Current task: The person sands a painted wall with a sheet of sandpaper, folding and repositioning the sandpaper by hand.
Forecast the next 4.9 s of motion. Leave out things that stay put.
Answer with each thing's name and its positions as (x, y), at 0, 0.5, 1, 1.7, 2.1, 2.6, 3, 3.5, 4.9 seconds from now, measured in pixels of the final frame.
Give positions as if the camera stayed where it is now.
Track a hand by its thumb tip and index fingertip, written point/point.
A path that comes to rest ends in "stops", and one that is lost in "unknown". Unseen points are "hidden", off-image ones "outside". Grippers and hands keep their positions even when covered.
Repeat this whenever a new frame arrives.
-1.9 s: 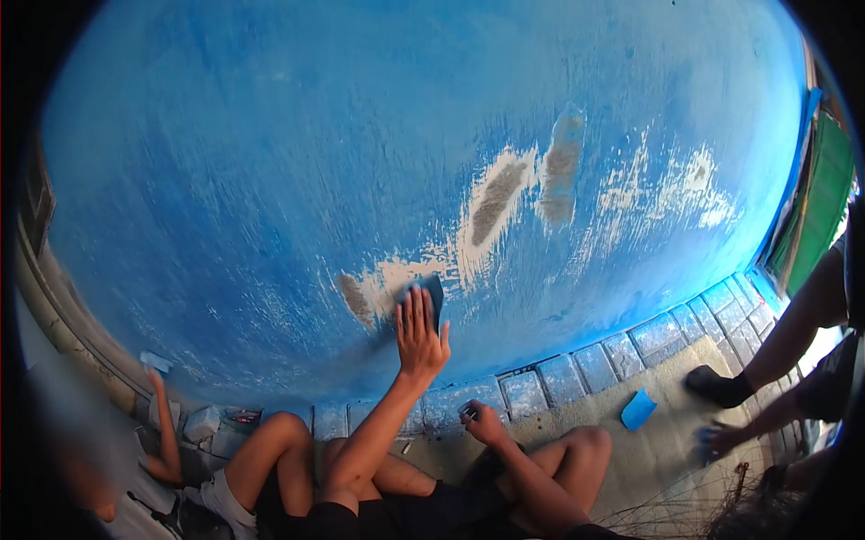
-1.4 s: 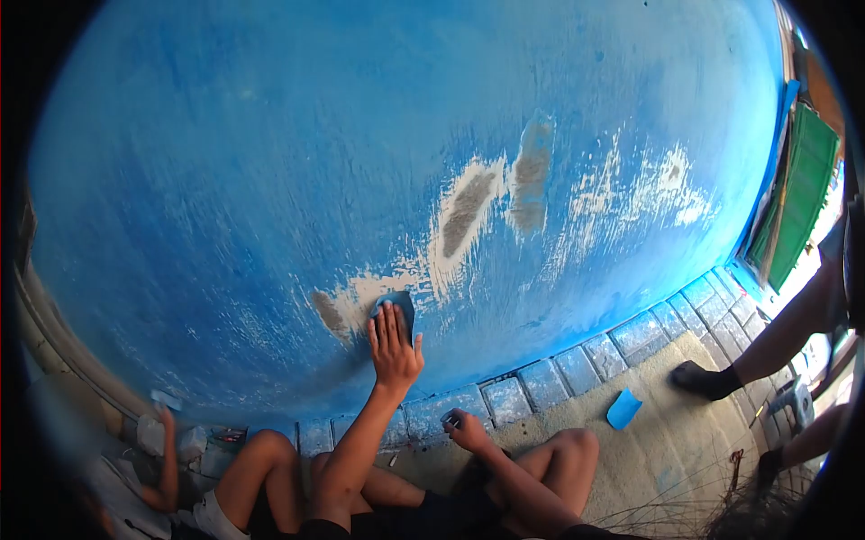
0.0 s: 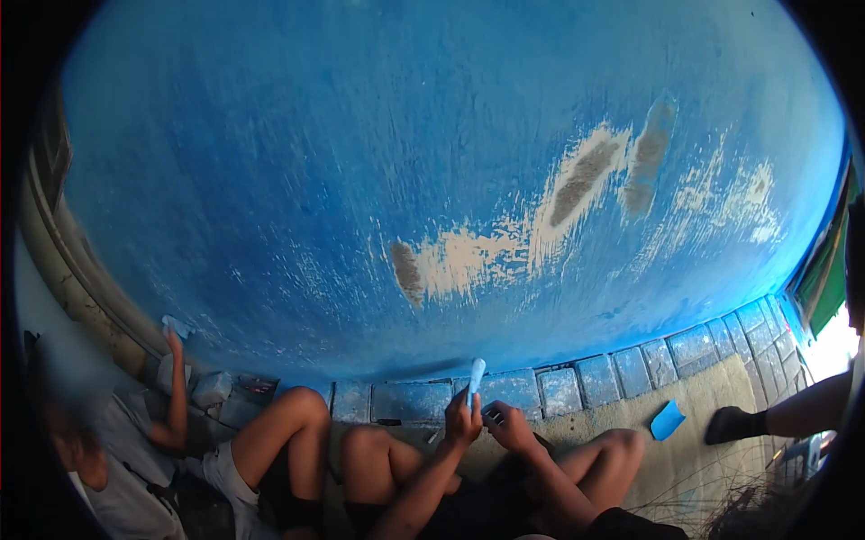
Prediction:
blue-dusted sandpaper sheet: (476, 378) (492, 375) (486, 373) (455, 281) (451, 180) (492, 246) (494, 237) (505, 217) (506, 218)
left hand: (476, 395)/(475, 386) (491, 389)/(490, 386) (486, 386)/(484, 382) (476, 307)/(455, 276) (507, 221)/(460, 178) (506, 278)/(496, 240) (512, 269)/(499, 230) (513, 257)/(515, 215) (514, 258)/(516, 217)
right hand: (486, 417)/(487, 411) (491, 417)/(495, 411) (491, 414)/(489, 402) (493, 415)/(491, 408) (491, 417)/(491, 411) (499, 416)/(499, 411) (524, 398)/(524, 395) (450, 428)/(446, 423) (441, 440)/(452, 427)

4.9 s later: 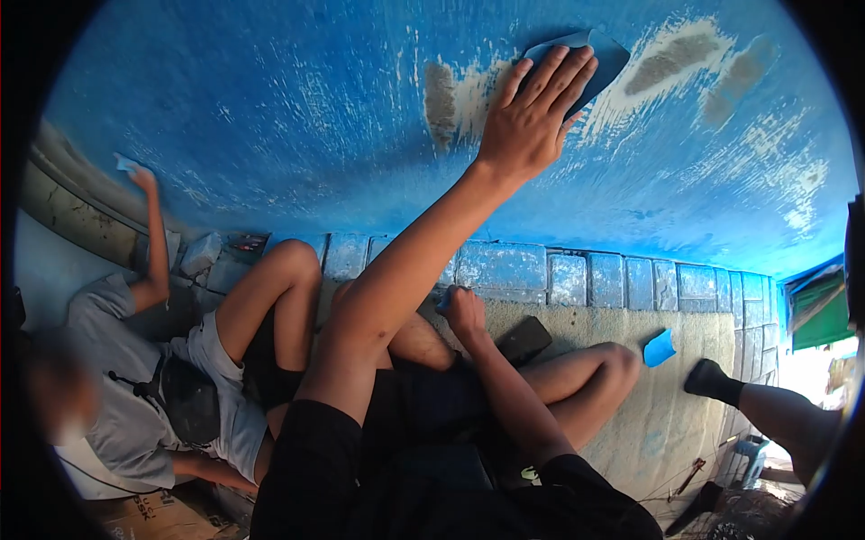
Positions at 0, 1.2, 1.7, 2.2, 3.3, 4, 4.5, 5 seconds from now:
blue-dusted sandpaper sheet: (578, 67) (557, 72) (520, 61) (522, 92) hidden hidden (521, 92) (523, 93)
cigarette butt: hidden (471, 296) (513, 271) outside (564, 276) (565, 276) hidden hidden
left hand: (576, 116)/(592, 69) (557, 118)/(566, 65) (535, 111)/(539, 58) (525, 134)/(530, 89) unknown
right hand: (439, 309)/(452, 296) (461, 302)/(465, 293) (504, 280)/(504, 277) outside (558, 271)/(557, 268) (558, 272)/(562, 270) (557, 272)/(557, 272) (555, 280)/(554, 276)

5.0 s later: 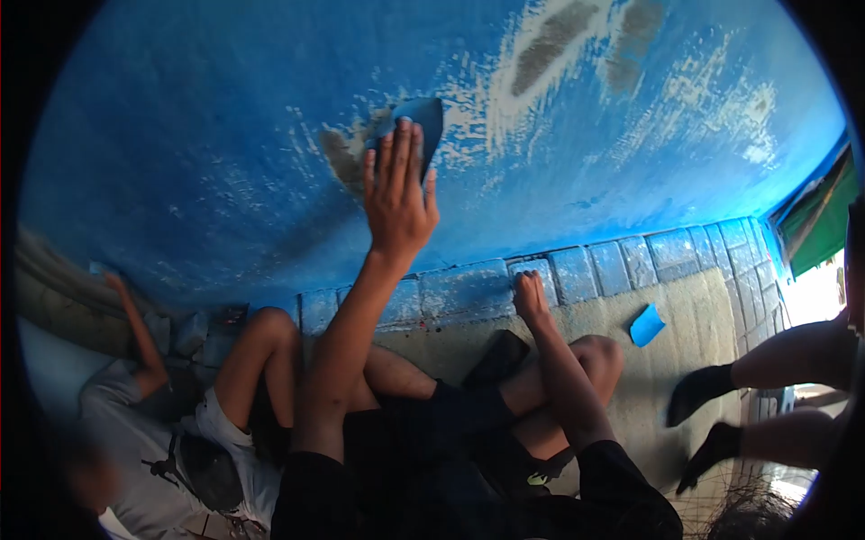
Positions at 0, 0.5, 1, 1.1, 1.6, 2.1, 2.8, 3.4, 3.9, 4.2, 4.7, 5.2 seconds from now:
blue-dusted sandpaper sheet: (412, 131) (417, 131) (422, 130) (420, 57) (427, 197) (354, 115) (366, 107) (428, 297) (454, 317) (463, 296) (406, 115) (408, 70)
right hand: (519, 289)/(517, 286) (538, 281)/(546, 271) (530, 279)/(533, 274) (530, 277)/(534, 272) (530, 277)/(533, 271) (528, 273)/(529, 267) (526, 275)/(528, 268) (493, 290)/(489, 296) (474, 301)/(472, 308) (489, 285)/(479, 290) (404, 161)/(393, 121) (382, 108)/(382, 59)

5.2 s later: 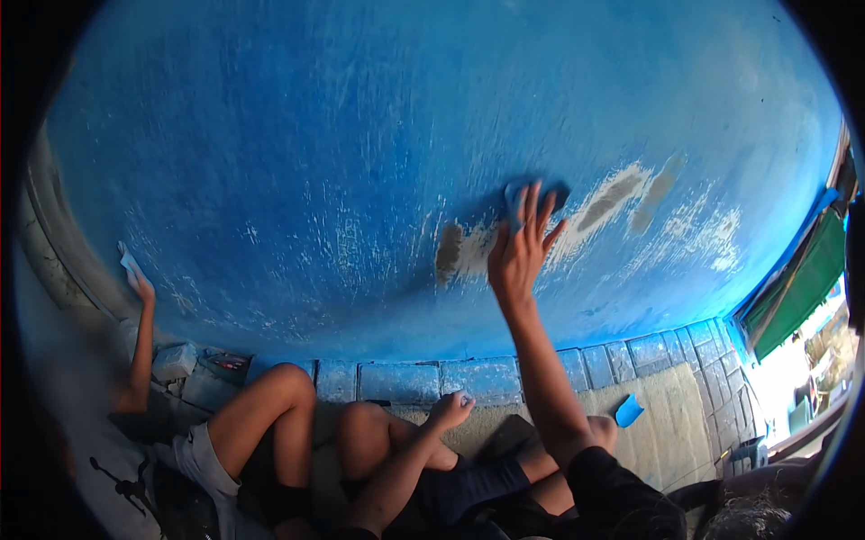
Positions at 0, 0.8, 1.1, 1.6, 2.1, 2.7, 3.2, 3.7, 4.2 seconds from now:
blue-dusted sandpaper sheet: (535, 202) (502, 254) (498, 249) (524, 211) (508, 357) (472, 402) (414, 265) (510, 230) (506, 224)
left hand: (475, 401)/(468, 402) (486, 425)/(464, 433) (485, 425)/(463, 433) (484, 425)/(463, 432) (483, 409)/(468, 408) (463, 393)/(462, 396) (417, 268)/(403, 268) (503, 263)/(527, 239) (519, 255)/(519, 226)
right hand: (509, 222)/(520, 189) (491, 282)/(487, 253) (481, 272)/(485, 244) (496, 233)/(514, 202) (509, 369)/(509, 355) (492, 393)/(483, 403) (511, 326)/(495, 338) (621, 480)/(627, 466) unknown

